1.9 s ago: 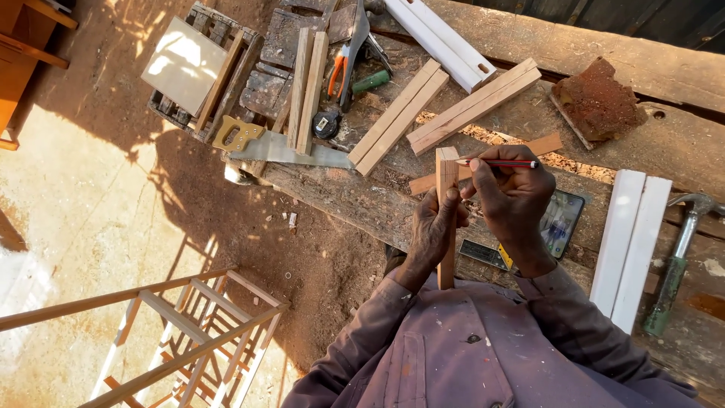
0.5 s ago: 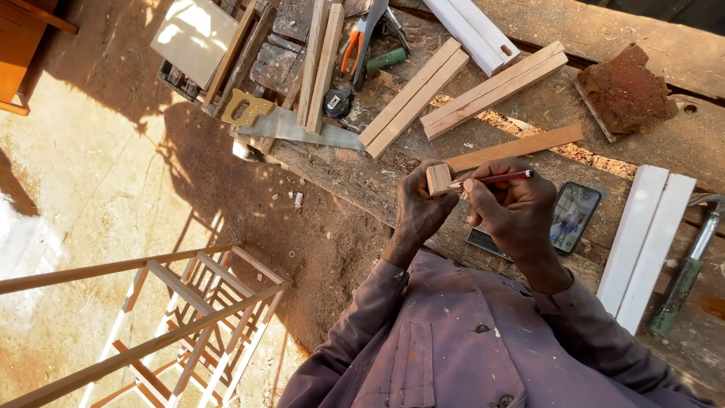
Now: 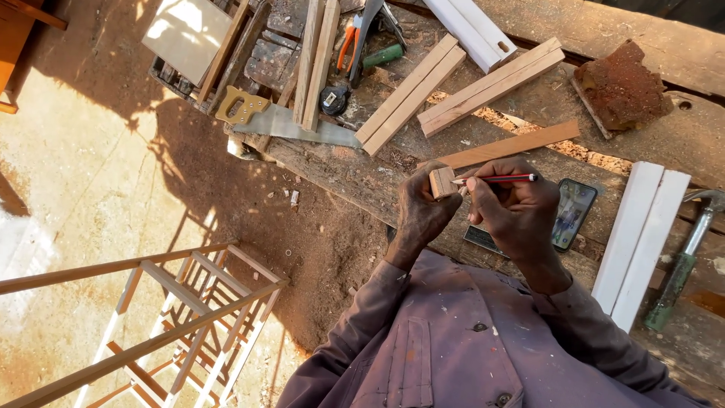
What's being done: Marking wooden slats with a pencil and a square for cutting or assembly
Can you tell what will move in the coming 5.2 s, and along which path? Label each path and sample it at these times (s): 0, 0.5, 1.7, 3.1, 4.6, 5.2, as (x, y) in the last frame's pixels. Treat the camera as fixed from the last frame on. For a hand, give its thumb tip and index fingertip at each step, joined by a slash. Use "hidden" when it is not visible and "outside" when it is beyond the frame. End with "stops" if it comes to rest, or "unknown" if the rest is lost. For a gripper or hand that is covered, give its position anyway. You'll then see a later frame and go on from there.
red pencil: (496, 179) (512, 168) (521, 155) (563, 195) (491, 195) (497, 211)
wooden slat: (443, 184) (449, 185) (430, 177) (316, 67) stops
wooden slat: (504, 146) (504, 146) (504, 146) (515, 139) (438, 117) (428, 143)
left hand: (454, 192)/(453, 168) (462, 191)/(460, 168) (440, 185)/(434, 169) (466, 180)/(453, 165) (438, 155)/(455, 168) (427, 156)/(451, 171)
right hand: (470, 178)/(474, 177) (488, 168)/(491, 164) (496, 156)/(502, 160) (543, 196)/(547, 193) (473, 197)/(474, 196) (475, 213)/(475, 210)

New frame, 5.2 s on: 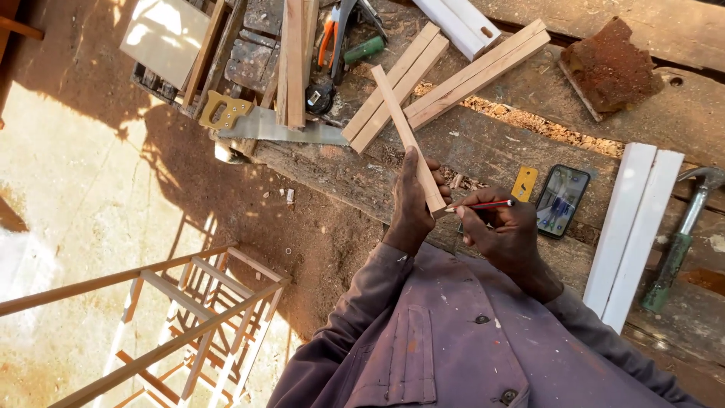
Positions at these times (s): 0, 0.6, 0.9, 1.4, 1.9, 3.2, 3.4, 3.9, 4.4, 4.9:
red pencil: (481, 205) (479, 213) (508, 191) (472, 192) (510, 186) (503, 195) (500, 204) (501, 196) (464, 218) (448, 176)
wooden slat: (408, 139) (397, 145) (412, 137) (487, 233) (506, 226) (513, 235) (516, 238) (503, 233) (479, 254) (418, 206)
left hand: (410, 151)/(436, 165) (399, 152)/(429, 164) (415, 153)/(436, 173) (454, 207)/(444, 247) (422, 235)/(428, 200) (422, 240)/(427, 244) (435, 222)/(432, 229) (415, 237)/(420, 232) (420, 235)/(422, 240) (437, 210)/(424, 186)
right hand: (460, 208)/(460, 205) (462, 216)/(463, 215) (488, 189)/(489, 188) (464, 200)/(464, 200) (500, 185)/(498, 187) (489, 196)/(490, 198) (485, 200)/(485, 201) (485, 195)/(486, 198) (454, 218)/(454, 220) (436, 182)/(433, 182)

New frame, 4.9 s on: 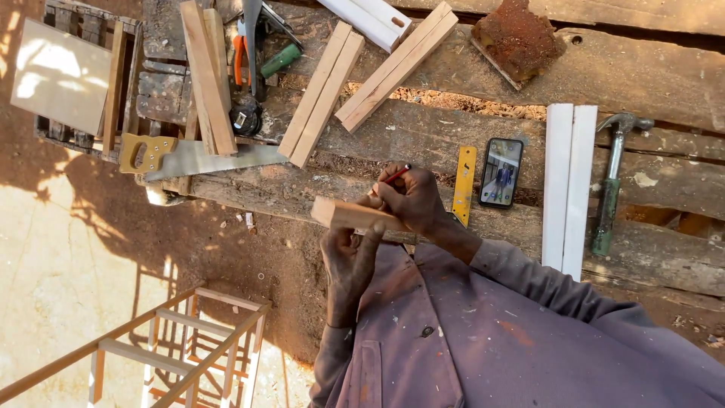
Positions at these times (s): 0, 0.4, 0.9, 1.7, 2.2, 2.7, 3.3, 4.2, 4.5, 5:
red pencil: (392, 177) (425, 147) (415, 138) (407, 159) (415, 139) (405, 169) (411, 177) (411, 171) (414, 177) (420, 155)
wooden slat: (365, 219) (363, 198) (376, 202) (373, 201) (352, 181) (357, 179) (368, 183) (370, 186) (367, 186) (326, 178)
left hand: (384, 219)/(368, 195) (361, 184)/(347, 154) (373, 181)/(362, 156) (369, 179)/(359, 158) (373, 187)/(347, 162) (371, 189)/(354, 164) (379, 188)/(362, 161) (385, 191)/(364, 158) (380, 191)/(359, 156) (363, 184)/(353, 176)
right hand: (381, 186)/(378, 186) (403, 151)/(406, 148) (392, 143)/(397, 138) (386, 164)/(389, 164) (388, 144)/(392, 150) (385, 178)/(386, 174) (390, 183)/(394, 180) (389, 178)/(391, 175) (391, 184)/(394, 184) (400, 165)/(402, 163)

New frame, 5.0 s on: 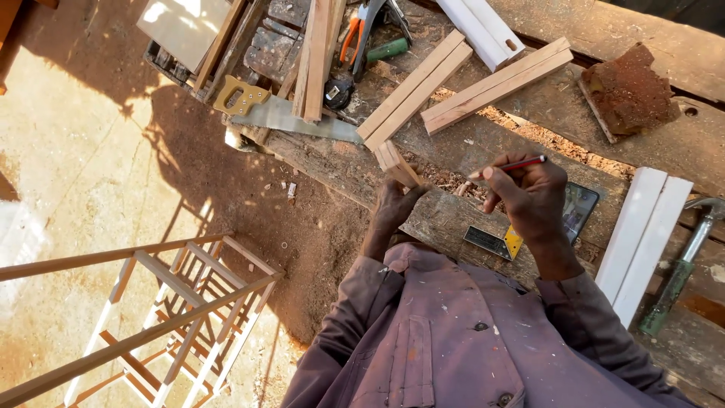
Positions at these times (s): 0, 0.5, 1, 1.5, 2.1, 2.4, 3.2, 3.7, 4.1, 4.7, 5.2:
red pencil: (510, 167) (476, 214) (469, 208) (478, 223) (479, 231) (502, 208) (509, 120) (552, 168) (539, 162) (561, 133) (505, 174)
wooden slat: (399, 167) (401, 150) (405, 145) (401, 164) (396, 172) (410, 175) (489, 183) (469, 206) (468, 207) (467, 205) (436, 173)
left hand: (432, 182)/(423, 173) (393, 149)/(422, 159) (398, 145)/(424, 157) (386, 152)/(418, 166) (381, 157)/(413, 169) (390, 164)/(426, 172) (491, 221)/(489, 184) (483, 207)/(471, 182) (483, 206)/(467, 183) (483, 208)/(473, 186) (453, 189)/(437, 164)
right hand: (486, 171)/(489, 169) (458, 224)/(458, 221) (452, 217)/(450, 216) (457, 229)/(456, 227) (461, 234)/(460, 231) (476, 204)/(480, 205) (470, 138)/(476, 130) (526, 166)/(533, 167) (514, 162)/(520, 161) (527, 131)/(536, 129) (480, 178)/(485, 175)

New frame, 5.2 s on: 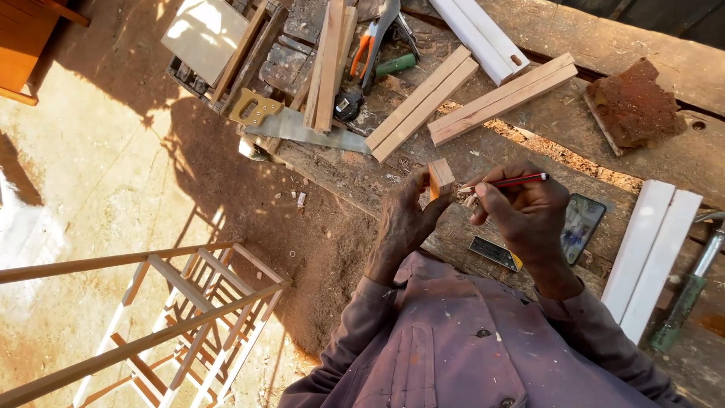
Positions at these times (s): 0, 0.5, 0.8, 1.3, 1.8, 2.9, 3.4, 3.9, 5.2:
red pencil: (505, 182) (505, 184) (506, 186) (512, 176) (525, 192) (544, 193) (571, 209) (567, 214) (497, 242)
wooden slat: (439, 181) (447, 196) (447, 198) (420, 196) (373, 177) (319, 66) stops
wooden slat: (505, 104) (505, 104) (505, 104) (505, 104) (505, 104) (505, 104) (516, 106) (499, 187) (428, 150)
left hand: (455, 196)/(440, 172) (464, 209)/(448, 181) (460, 210)/(447, 181) (446, 212)/(423, 200) (407, 208)/(399, 200) (431, 118)/(431, 116) (448, 161)/(453, 146) (488, 234)/(488, 236) (433, 171)/(447, 177)
right hand: (482, 186)/(486, 183) (482, 188)/(486, 182) (483, 189)/(485, 185) (491, 180)/(493, 179) (503, 196)/(509, 198) (526, 196)/(527, 194) (549, 209)/(552, 209) (547, 214)/(550, 213) (476, 248)/(476, 242)

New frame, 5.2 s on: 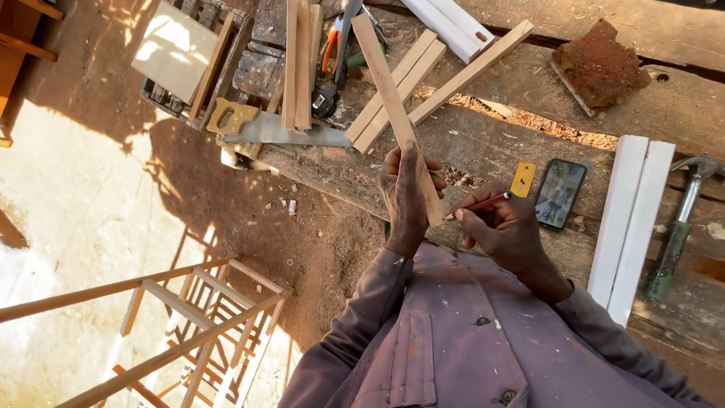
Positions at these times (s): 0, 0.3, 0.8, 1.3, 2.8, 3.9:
red pencil: (479, 205) (472, 196) (484, 212) (472, 212) (499, 188) (515, 166)
wooden slat: (399, 120) (398, 129) (388, 158) (402, 168) (444, 174) (446, 192)
left hand: (408, 144)/(423, 149) (409, 150)/(424, 158) (393, 161)/(412, 171) (404, 165)/(419, 177) (455, 215)/(436, 188) (460, 175)/(444, 167)
right hand: (460, 214)/(459, 208) (450, 202)/(451, 197) (463, 216)/(464, 214) (451, 212)/(455, 208) (477, 194)/(479, 190) (490, 172)/(495, 169)

